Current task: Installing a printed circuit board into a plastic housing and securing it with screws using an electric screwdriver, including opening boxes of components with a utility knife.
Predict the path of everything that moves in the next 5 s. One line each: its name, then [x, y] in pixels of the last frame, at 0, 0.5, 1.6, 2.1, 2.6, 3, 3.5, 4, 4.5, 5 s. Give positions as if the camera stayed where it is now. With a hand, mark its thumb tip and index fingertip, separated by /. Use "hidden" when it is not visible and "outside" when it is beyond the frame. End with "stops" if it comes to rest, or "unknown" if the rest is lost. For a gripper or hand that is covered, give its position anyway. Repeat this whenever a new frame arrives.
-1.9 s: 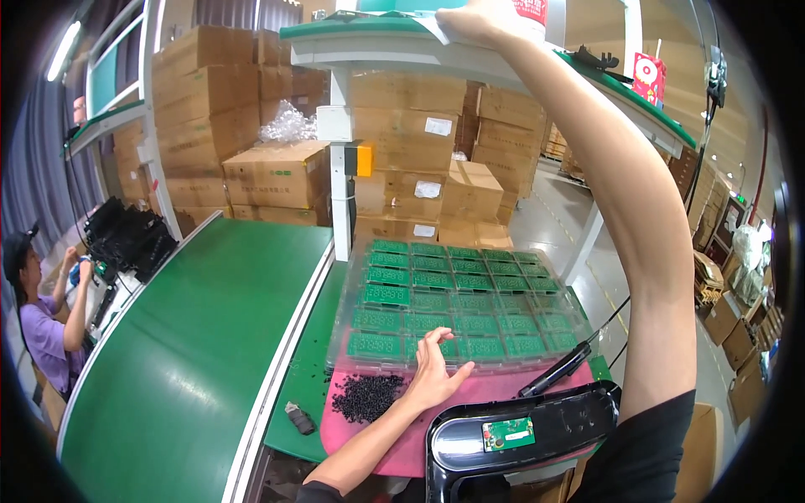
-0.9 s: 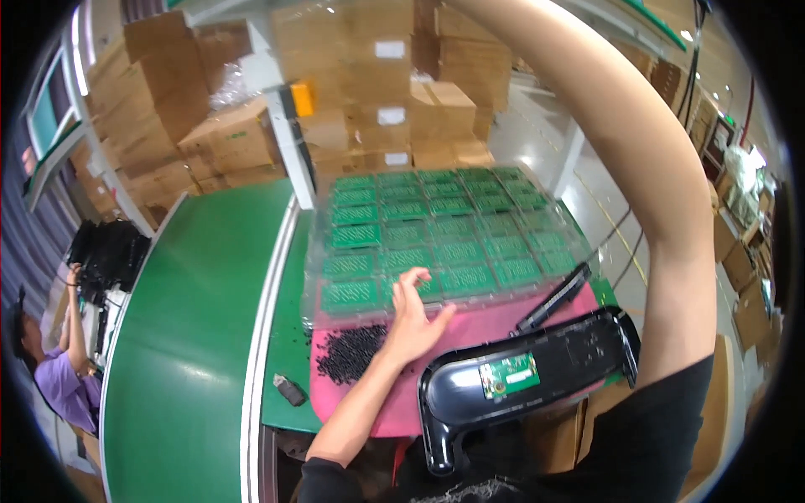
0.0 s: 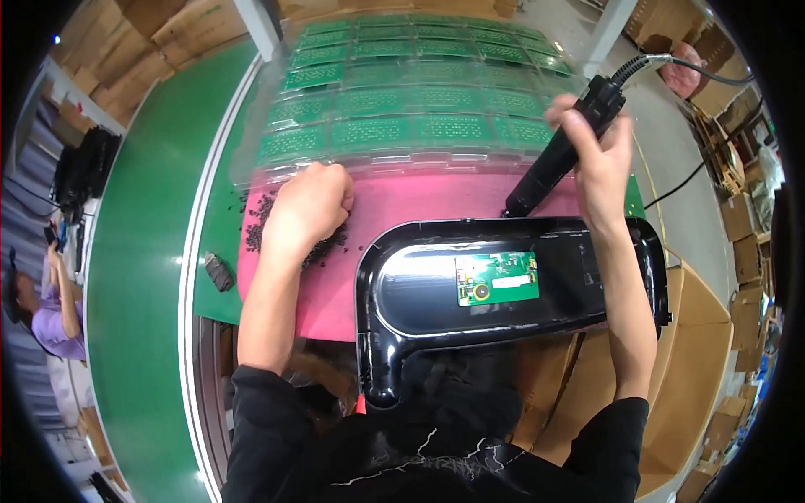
black electric screwdriver: [566, 146] [585, 190] [616, 279] [630, 254] [618, 235] [607, 229] [608, 253] [622, 270] [631, 289] [594, 240]
left hand: [334, 214]/[339, 203] [413, 223]/[417, 211] [467, 275]/[468, 262] [465, 263]/[464, 258] [473, 278]/[467, 269] [460, 300]/[460, 286] [470, 303]/[462, 286] [481, 267]/[472, 265] [467, 284]/[476, 280] [457, 201]/[453, 202]
right hand: [568, 109]/[592, 86] [651, 152]/[615, 127] [713, 316]/[698, 246] [698, 269]/[665, 210] [652, 232]/[617, 197] [624, 230]/[600, 199] [632, 268]/[612, 224] [689, 306]/[663, 247] [681, 337]/[646, 261] [602, 244]/[572, 202]

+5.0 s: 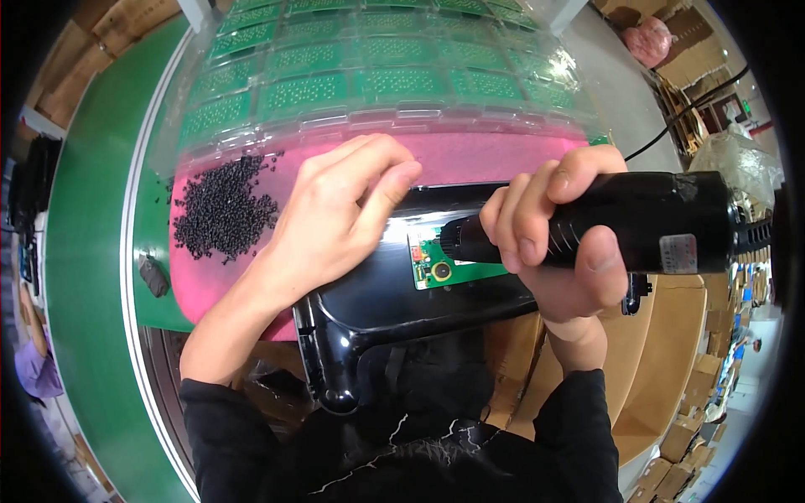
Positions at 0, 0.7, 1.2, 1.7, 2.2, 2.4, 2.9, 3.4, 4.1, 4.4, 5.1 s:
black electric screwdriver: [597, 226] [563, 201] [605, 264] [610, 278] [584, 274] [577, 278] [574, 284] [619, 286] [631, 256] [621, 254] [583, 276]
left hand: [408, 169]/[403, 171] [412, 193]/[415, 187] [425, 234]/[431, 223] [428, 242]/[440, 232] [428, 223]/[428, 229] [435, 211]/[412, 236] [432, 247]/[426, 234] [435, 268]/[437, 257] [373, 192]/[369, 157] [385, 177]/[392, 149] [399, 200]/[397, 178]
right hand: [616, 238]/[567, 174] [518, 208]/[498, 166] [710, 328]/[681, 228] [712, 355]/[701, 257] [612, 320]/[568, 243] [581, 319]/[545, 241] [547, 338]/[526, 251] [694, 335]/[652, 253] [652, 269]/[619, 224] [627, 270]/[598, 228] [584, 311]/[543, 240]

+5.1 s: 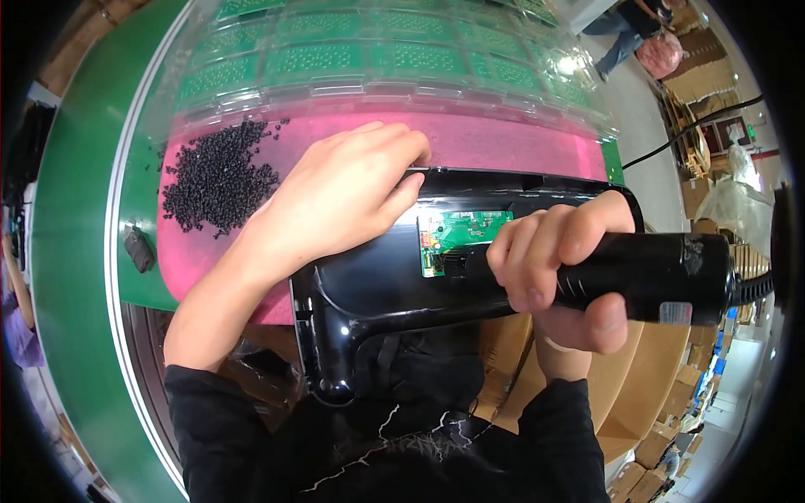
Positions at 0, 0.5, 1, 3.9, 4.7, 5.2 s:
black electric screwdriver: [604, 274] [602, 274] [587, 234] [563, 137] stops
small dark utility knife: [138, 249] [138, 249] [138, 249] [527, 373] [598, 375] [556, 376]
left hand: [413, 179]/[412, 155] [414, 179]/[412, 156] [410, 191]/[409, 167] [521, 386]/[536, 379] [503, 384]/[532, 361] [518, 372]/[532, 357]
right hand: [623, 311]/[578, 233] [616, 317]/[578, 233] [589, 281]/[532, 205] [558, 367]/[540, 348] [603, 372]/[606, 381] [566, 377]/[568, 380]

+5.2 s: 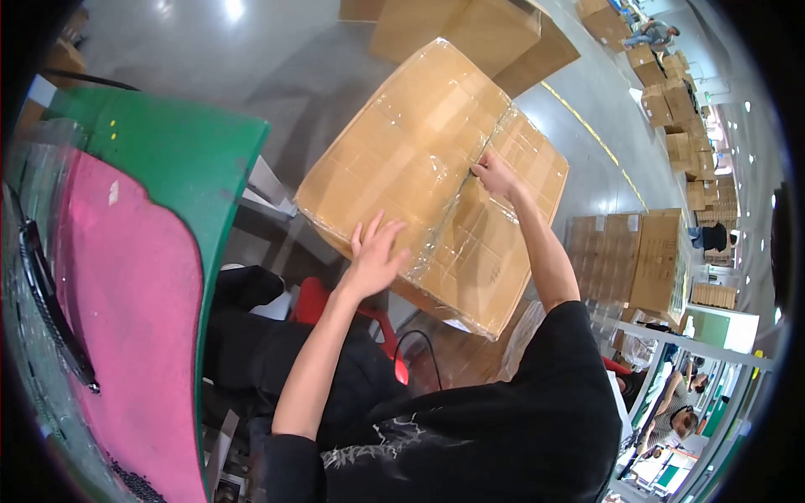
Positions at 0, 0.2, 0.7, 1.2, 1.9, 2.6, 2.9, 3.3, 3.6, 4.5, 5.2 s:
small dark utility knife: [475, 170] [467, 196] [451, 230] [441, 263] [438, 268] [420, 278] [421, 274] [470, 287] [463, 285] [585, 270] [514, 107]
taped cardboard box: [434, 189] [434, 189] [434, 189] [434, 189] [434, 189] [434, 189] [434, 189] [438, 187] [439, 192] [443, 204] [436, 187]
left hand: [408, 257]/[402, 227] [374, 233]/[381, 231] [358, 230]/[364, 228] [374, 246]/[379, 252] [389, 272]/[399, 263] [388, 274]/[401, 262] [383, 272]/[396, 250] [407, 263]/[412, 275] [411, 231]/[404, 261] [402, 225]/[396, 256] [404, 245]/[405, 277]
right hand: [479, 166]/[486, 162] [464, 192]/[472, 194] [451, 224]/[458, 224] [451, 255]/[448, 259] [444, 262]/[446, 263] [427, 293]/[422, 279] [427, 291]/[421, 275] [468, 295]/[471, 276] [466, 290]/[465, 271] [584, 275]/[580, 275] [515, 109]/[518, 109]

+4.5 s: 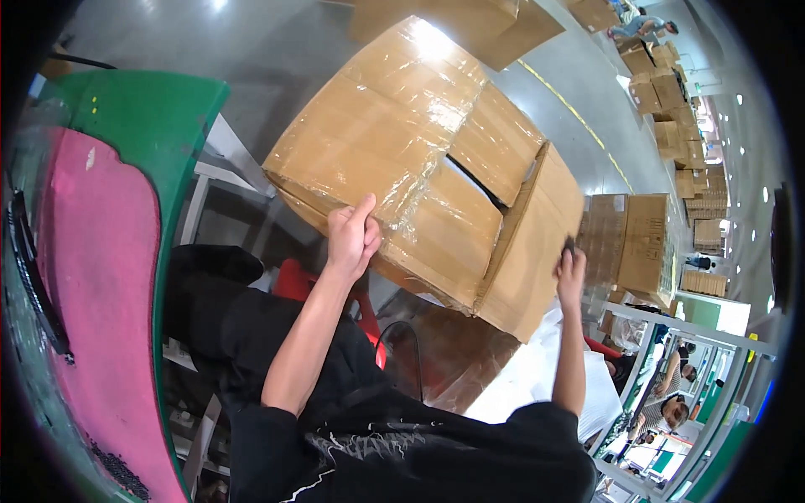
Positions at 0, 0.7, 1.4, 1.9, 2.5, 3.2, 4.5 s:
small dark utility knife: [569, 246] [493, 87] [484, 110] [485, 110] [405, 116] hidden [539, 291]
taped cardboard box: [421, 182] [418, 143] [422, 153] [398, 168] [403, 167] [395, 192] [434, 175]
left hand: [370, 194]/[364, 225] [373, 214]/[374, 246] [347, 199]/[361, 217] [276, 144]/[267, 159] [310, 115]/[272, 107] [286, 176]/[289, 173] [323, 183]/[317, 178]
right hand: [567, 251]/[563, 252] [494, 88]/[498, 89] [483, 101]/[481, 97] [484, 111]/[475, 118] [413, 118]/[414, 116] [541, 183]/[536, 204] [545, 272]/[542, 280]

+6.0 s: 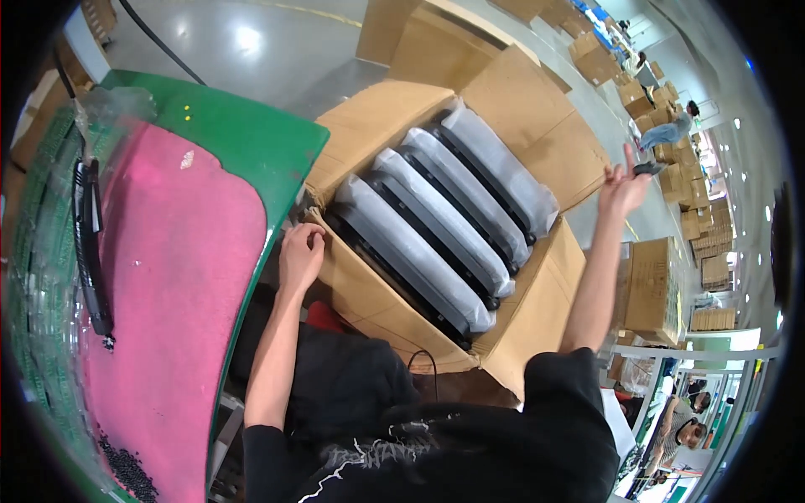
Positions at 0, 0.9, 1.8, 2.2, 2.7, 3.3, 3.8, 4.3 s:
small dark utility knife: [646, 169] outside outside stops
taped cardboard box: [447, 226] [340, 310] stops
glossy black plastic housing: [396, 279] hidden [336, 171] [170, 355] [160, 352] stops
green circuit board: hidden hidden hidden hidden [32, 250] [66, 386] [158, 398] [154, 363]
left hand: [321, 234]/[323, 234] outside unknown
right hand: [645, 177]/[633, 163] [408, 276]/[414, 241] [440, 74]/[403, 48] [83, 311]/[75, 301] [50, 236]/[40, 237] [57, 351]/[35, 345] [193, 385]/[149, 340] [188, 336]/[136, 312]

